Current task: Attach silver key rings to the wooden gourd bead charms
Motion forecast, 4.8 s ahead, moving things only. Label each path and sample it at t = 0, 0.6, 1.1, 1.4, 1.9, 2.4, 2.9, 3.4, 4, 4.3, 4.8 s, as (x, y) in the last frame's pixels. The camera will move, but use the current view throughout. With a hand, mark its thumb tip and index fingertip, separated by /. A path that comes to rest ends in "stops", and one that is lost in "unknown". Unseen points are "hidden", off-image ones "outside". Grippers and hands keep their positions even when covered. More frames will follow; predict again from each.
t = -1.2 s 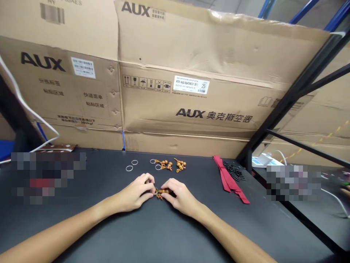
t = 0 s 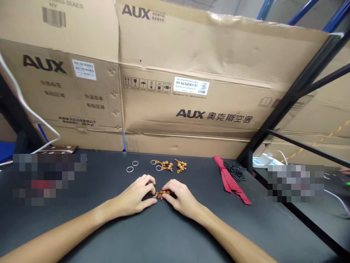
wooden gourd bead charm: (163, 193) (164, 191) (163, 194) (163, 196) (167, 193) (166, 197) (166, 195) (165, 197) (166, 196) (165, 195) (160, 181)
silver key ring: (154, 194) (155, 191) (155, 193) (154, 192) (156, 195) (155, 194) (155, 197) (156, 196) (155, 195) (155, 194) (153, 183)
left hand: (155, 198)/(155, 196) (153, 193)/(154, 198) (154, 196)/(153, 197) (152, 193)/(152, 197) (154, 197)/(155, 201) (154, 196)/(154, 200) (153, 196)/(154, 200) (154, 196)/(154, 201) (154, 195)/(152, 199) (154, 193)/(153, 197) (151, 188)/(155, 179)

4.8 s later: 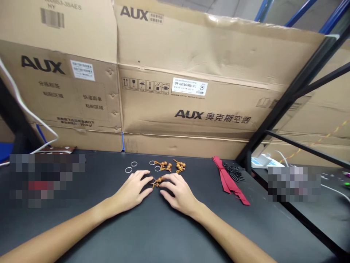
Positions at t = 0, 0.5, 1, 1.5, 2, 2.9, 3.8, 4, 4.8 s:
wooden gourd bead charm: (158, 181) (155, 175) (159, 168) stops
silver key ring: (151, 183) (151, 178) (156, 172) stops
wooden gourd bead charm: (179, 168) (179, 168) (179, 168) (179, 168) (179, 168) (179, 169) (166, 177) (168, 182) (164, 192)
silver key ring: (129, 170) (129, 170) (129, 170) (129, 170) (129, 170) (141, 175) (151, 187) (152, 188) (150, 192)
left hand: (150, 188)/(154, 180) (151, 189)/(153, 183) (148, 199)/(153, 178) (148, 200)/(152, 179) (148, 200)/(152, 179) (148, 192)/(149, 184) (149, 198)/(155, 196) (149, 198)/(156, 197) (149, 193)/(151, 198)
right hand: (162, 191)/(159, 188) (160, 196)/(158, 183) (163, 200)/(161, 181) unknown

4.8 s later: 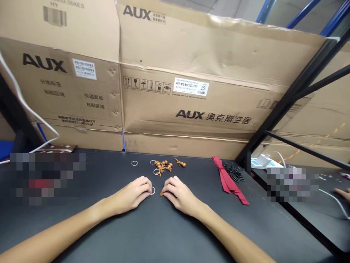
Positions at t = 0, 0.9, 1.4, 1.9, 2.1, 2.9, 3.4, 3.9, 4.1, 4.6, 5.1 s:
silver key ring: (151, 191) (152, 189) (156, 197) (165, 203) (160, 200) (155, 190) (154, 188) stops
left hand: (150, 192)/(152, 197) (150, 184)/(149, 191) (154, 194)/(155, 193) (155, 205)/(165, 204) (156, 202)/(161, 203) (153, 192)/(153, 196) (153, 189)/(151, 195) (151, 188)/(149, 194) (151, 187)/(149, 194) (151, 185)/(150, 192) (153, 184)/(151, 191)

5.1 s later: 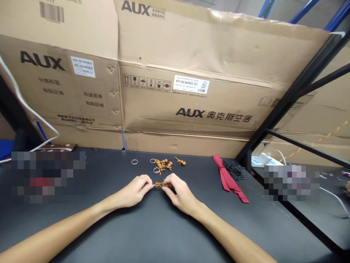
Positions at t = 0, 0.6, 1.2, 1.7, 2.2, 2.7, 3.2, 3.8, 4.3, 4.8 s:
wooden gourd bead charm: (163, 185) (163, 186) (160, 185) (158, 186) (159, 187) (166, 191) (165, 190) (165, 192) stops
left hand: (152, 183)/(150, 190) (153, 184)/(150, 191) (152, 184)/(150, 192) (153, 184)/(150, 192) (153, 184)/(150, 191) (153, 186)/(152, 193) (153, 193)/(152, 189) stops
right hand: (165, 187)/(165, 187) (165, 187)/(164, 187) (165, 188)/(159, 188) (164, 189)/(156, 188) (165, 190)/(157, 189) (160, 191)/(158, 189) (163, 192)/(161, 191) (163, 192)/(161, 193) (162, 192)/(161, 193) (162, 194)/(160, 195)

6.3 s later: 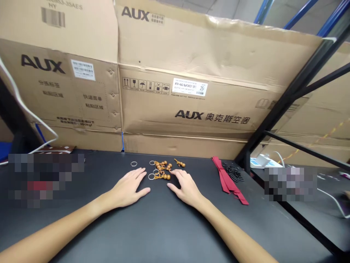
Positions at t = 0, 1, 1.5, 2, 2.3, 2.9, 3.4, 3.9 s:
wooden gourd bead charm: (180, 164) (180, 164) (179, 166) (176, 188) (175, 193) (169, 191) (168, 190) (165, 191)
silver key ring: (134, 164) (134, 164) (134, 164) (148, 184) (149, 187) (150, 190) (150, 190) (147, 189)
right hand: (170, 184)/(170, 174) (171, 186)/(172, 171) (175, 177)/(177, 167) (173, 192)/(168, 189) (183, 193)/(176, 188) (170, 194)/(165, 189) (170, 192)/(168, 192) (166, 193)/(165, 193)

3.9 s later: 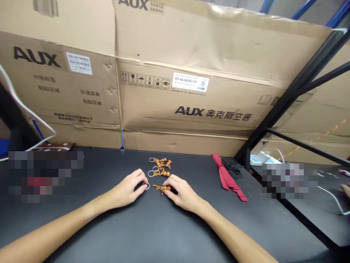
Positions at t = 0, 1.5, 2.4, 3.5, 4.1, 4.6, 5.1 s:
wooden gourd bead charm: (165, 188) (159, 191) (156, 194) (155, 192) (156, 192) (158, 190) (160, 191)
silver key ring: (147, 186) (150, 186) (151, 187) (152, 189) (151, 191) (152, 190) (150, 188)
left hand: (147, 184)/(148, 187) (149, 183)/(147, 189) (150, 185)/(148, 192) (151, 187)/(148, 195) (151, 188)/(148, 195) (151, 187)/(149, 194) (151, 194)/(149, 192)
right hand: (166, 190)/(164, 189) (165, 191)/(159, 190) (163, 193)/(157, 194) (163, 194)/(153, 193) (163, 194)/(154, 192) (164, 190)/(156, 189) (160, 195)/(158, 193)

